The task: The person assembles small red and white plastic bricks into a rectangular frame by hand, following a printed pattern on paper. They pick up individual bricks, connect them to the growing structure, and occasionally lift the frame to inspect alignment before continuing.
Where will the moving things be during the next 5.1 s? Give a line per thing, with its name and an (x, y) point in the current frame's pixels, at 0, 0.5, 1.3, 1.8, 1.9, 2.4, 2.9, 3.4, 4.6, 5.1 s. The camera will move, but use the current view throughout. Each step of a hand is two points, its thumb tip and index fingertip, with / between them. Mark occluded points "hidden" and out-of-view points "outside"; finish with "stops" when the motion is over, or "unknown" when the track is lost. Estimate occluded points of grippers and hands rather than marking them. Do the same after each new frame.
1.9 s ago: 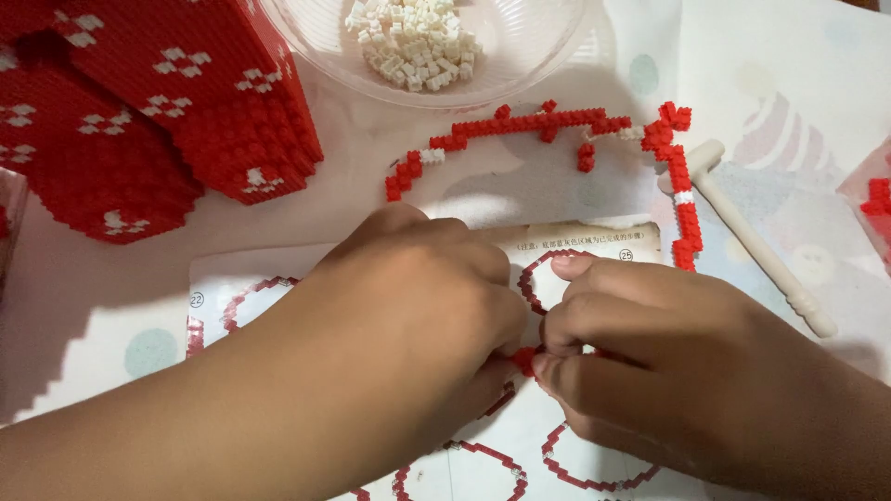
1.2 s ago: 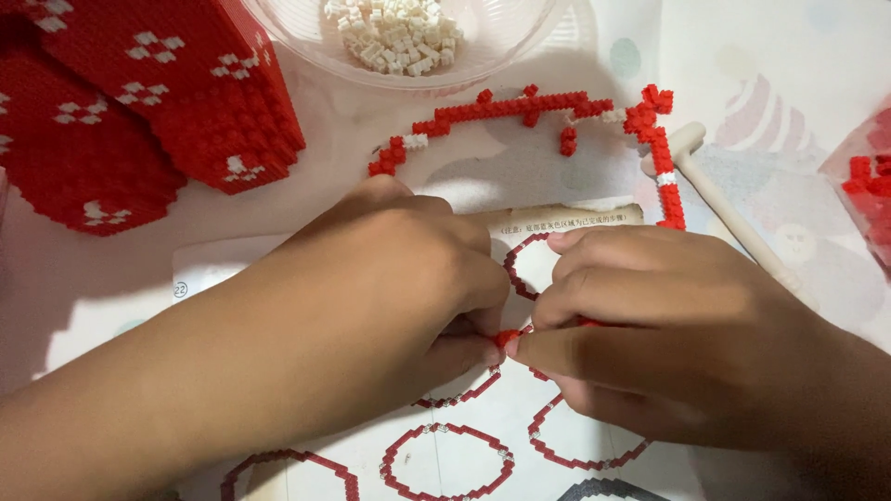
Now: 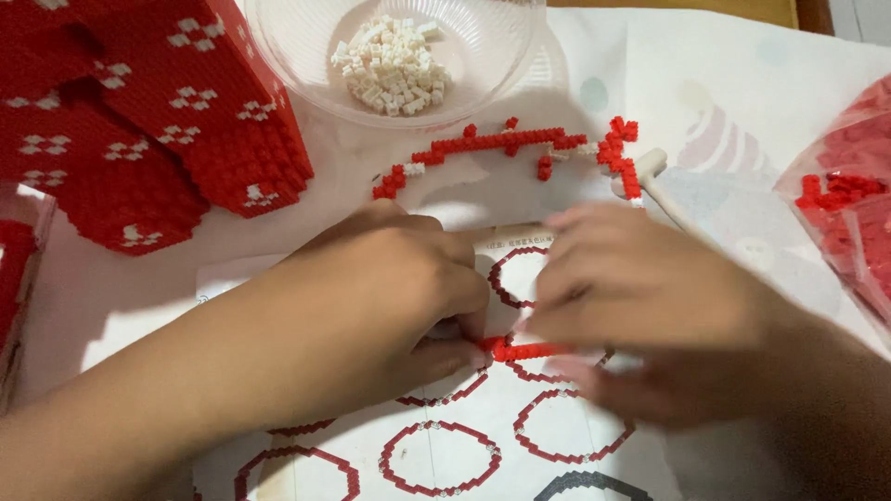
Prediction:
red and white brick ring frame: (512, 239) (496, 253) (496, 253) (498, 253) (498, 253) (498, 247) (498, 246) (501, 247) (504, 244) (511, 249)
left hand: (463, 357)/(447, 351) (482, 323)/(478, 306) (435, 288)/(421, 292) (445, 336)/(437, 348) (458, 343)/(433, 356) (448, 359)/(434, 370) (444, 359)/(424, 379) (448, 351)/(442, 375) (441, 366)/(436, 351) (433, 290)/(415, 300)
right hand: (559, 365)/(527, 343) (537, 197)/(566, 180) (488, 352)/(494, 317) (487, 372)/(505, 353) (486, 383)/(502, 344) (501, 356)/(511, 362) (489, 355)/(502, 361) (492, 356)/(522, 372) (609, 233)/(606, 238) (816, 86)/(809, 82)

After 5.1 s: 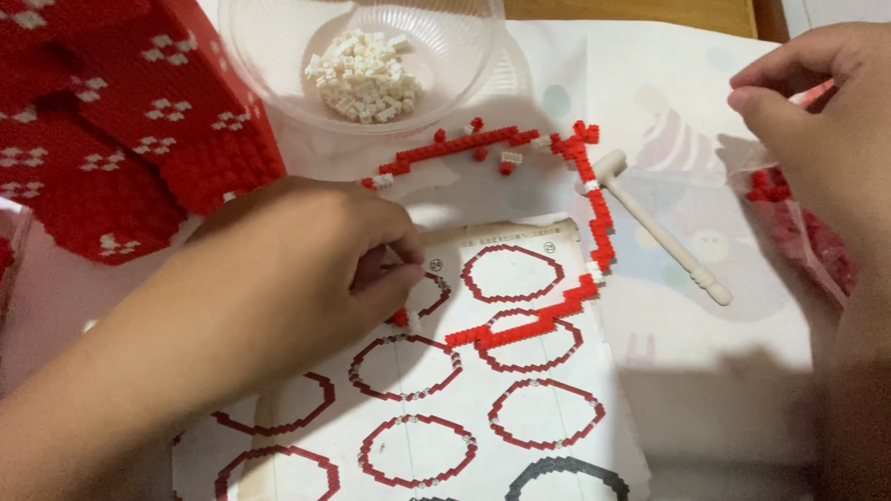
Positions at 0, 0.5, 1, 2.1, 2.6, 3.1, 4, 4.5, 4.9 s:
clear plastic bag of long red bricks: (799, 216) (799, 216) (833, 242) (837, 175) (858, 180) (826, 175) (840, 187) (856, 180) (829, 181)
left hand: (404, 281)/(388, 292) (410, 279)/(414, 279) (374, 282)/(406, 272) (390, 277)/(414, 269) (390, 277)/(414, 271) (401, 280)/(415, 274) (408, 293)/(413, 275) (413, 296)/(416, 275) (414, 298)/(414, 273)
right hand: (739, 90)/(734, 87) (716, 101)/(718, 113) (803, 181)/(824, 218) (751, 251)/(738, 250) (749, 241)/(705, 196) (743, 264)/(744, 195) (746, 203)/(756, 196) (786, 272)/(774, 237) (747, 236)/(795, 162)

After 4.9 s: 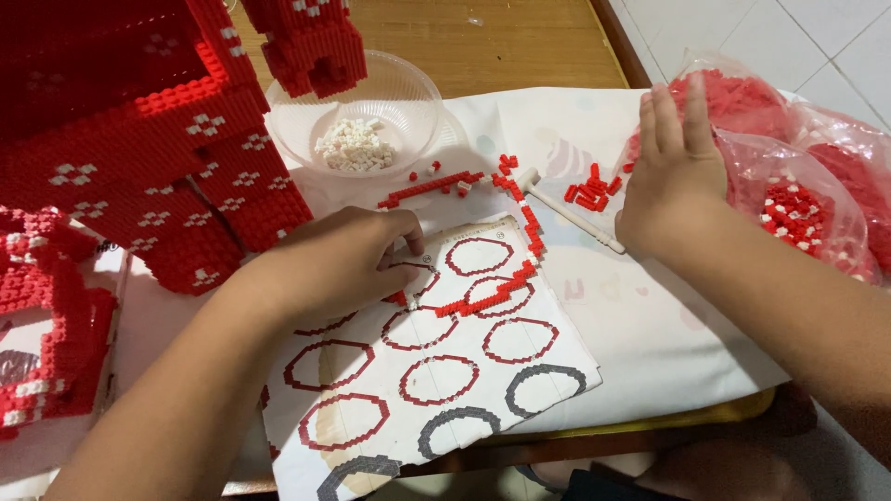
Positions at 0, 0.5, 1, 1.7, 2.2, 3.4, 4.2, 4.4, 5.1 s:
red and white brick ring frame: (458, 242) (458, 242) (458, 242) (458, 242) (458, 242) (458, 242) (444, 243) (443, 241) (434, 231)
clear plastic bag of long red bricks: (671, 160) (679, 147) (659, 188) stops
single small red brick: hidden hidden hidden hidden (554, 181) (441, 287) (436, 295) (428, 296) (421, 301)
left hand: (414, 276)/(410, 264) (417, 277)/(413, 262) (418, 275)/(414, 262) (415, 272)/(411, 264) (419, 256)/(424, 246) (444, 293)/(419, 291) (431, 302)/(407, 310) (407, 298)/(377, 320) (398, 312)/(388, 320)
right hand: (636, 206)/(653, 154) (655, 201)/(638, 200) (614, 190)/(601, 172) (585, 200)/(580, 187) (557, 190)/(568, 196) (462, 261)/(466, 257) (449, 323)/(464, 297) (457, 323)/(455, 300) (445, 321)/(459, 303)

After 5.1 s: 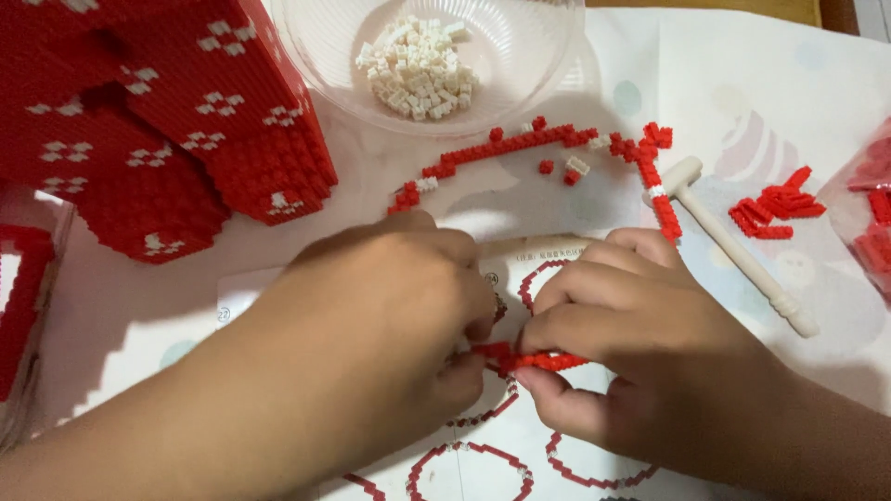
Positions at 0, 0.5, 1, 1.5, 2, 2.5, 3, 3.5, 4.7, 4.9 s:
red and white brick ring frame: (535, 248) (538, 256) (541, 260) (542, 257) (538, 254) (537, 251) (529, 244) (532, 240) (522, 231) (521, 230)
single small red brick: (490, 349) (500, 358) (505, 364) (504, 364) (503, 362) (503, 359) (497, 353) (498, 343) (491, 336) (485, 331)
left hand: (453, 360)/(435, 364) (473, 382)/(449, 377) (465, 370)/(440, 363) (474, 369)/(456, 362) (462, 379)/(439, 368) (453, 371)/(436, 369) (459, 374)/(445, 375) (477, 355)/(457, 355) (455, 348)/(438, 346) (473, 318)/(469, 330)
right hand: (515, 379)/(544, 364) (528, 380)/(545, 386) (526, 375)/(540, 375) (528, 371)/(533, 374) (522, 369)/(560, 380) (528, 360)/(551, 377) (529, 361)/(522, 369) (515, 363)/(544, 372) (559, 350)/(517, 356) (575, 310)/(554, 297)

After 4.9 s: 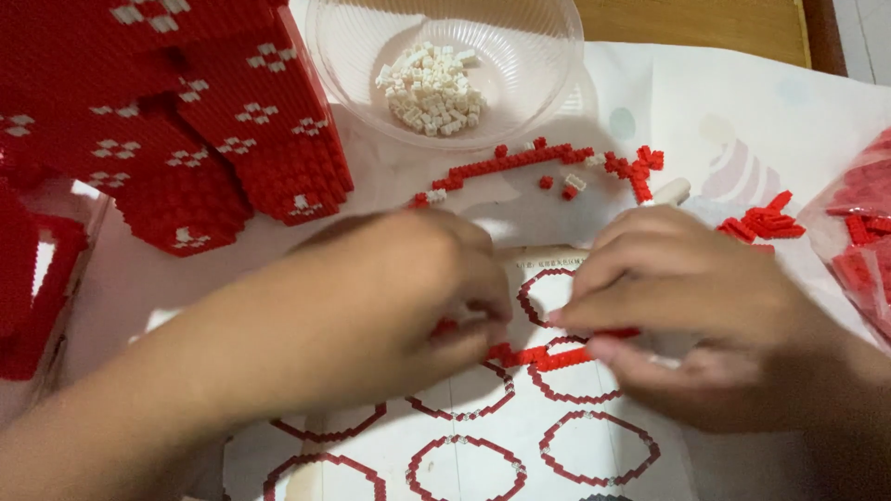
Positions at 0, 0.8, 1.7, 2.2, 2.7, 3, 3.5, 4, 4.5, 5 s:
red and white brick ring frame: (535, 256) (530, 251) (530, 248) (528, 246) (543, 244) (536, 248) (612, 182) (681, 110) (710, 90) (685, 110)
single small red brick: (500, 352) (500, 352) (489, 343) (489, 342) (489, 348) (489, 363) (530, 298) (546, 221) (554, 207) (545, 234)
left hand: (487, 339)/(483, 350) (443, 332)/(411, 337) (442, 325)/(427, 316) (438, 321)/(418, 321) (440, 336)/(412, 310) (495, 255)/(420, 263) (449, 117)/(402, 177) (463, 134)/(459, 162) (483, 188)/(519, 197) (505, 197)/(526, 188)
right hand: (585, 335)/(565, 321) (542, 364)/(557, 345) (638, 198)/(644, 183) (631, 194)/(645, 170) (644, 187)/(659, 194) (647, 187)/(661, 176) (784, 154)/(792, 122) outside outside outside

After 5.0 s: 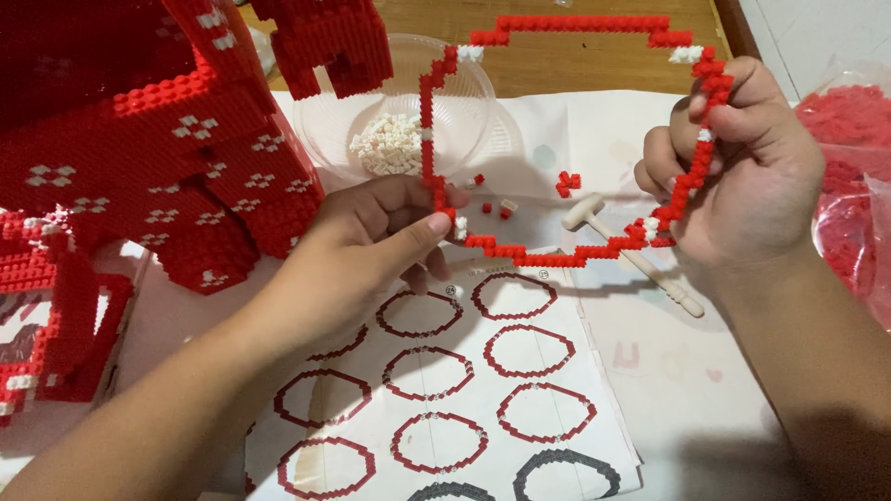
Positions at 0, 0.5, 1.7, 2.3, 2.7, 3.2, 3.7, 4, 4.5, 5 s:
red and white brick ring frame: (567, 141) (552, 131) (542, 121) (542, 120) (548, 132) (551, 130) (578, 102) (565, 117) (557, 136) (547, 155)
single small red brick: (482, 242) (468, 231) (457, 222) (455, 222) (461, 229) (469, 228) (488, 201) (481, 212) (479, 229) (472, 253)
left hand: (444, 217)/(465, 210) (434, 208)/(449, 198) (432, 222)/(427, 171) (430, 215)/(425, 183) (433, 222)/(427, 198) (405, 181)/(419, 197) (393, 162)/(431, 173) (380, 159)/(410, 152) (383, 156)/(409, 153) (392, 162)/(409, 156)
right hand: (713, 124)/(711, 116) (688, 118)/(686, 114) (673, 105)/(678, 98) (674, 96)/(675, 100) (696, 113)/(669, 107) (691, 103)/(670, 96) (724, 89)/(702, 77) (714, 104)/(704, 92) (708, 112)/(694, 109) (703, 124)/(678, 123)

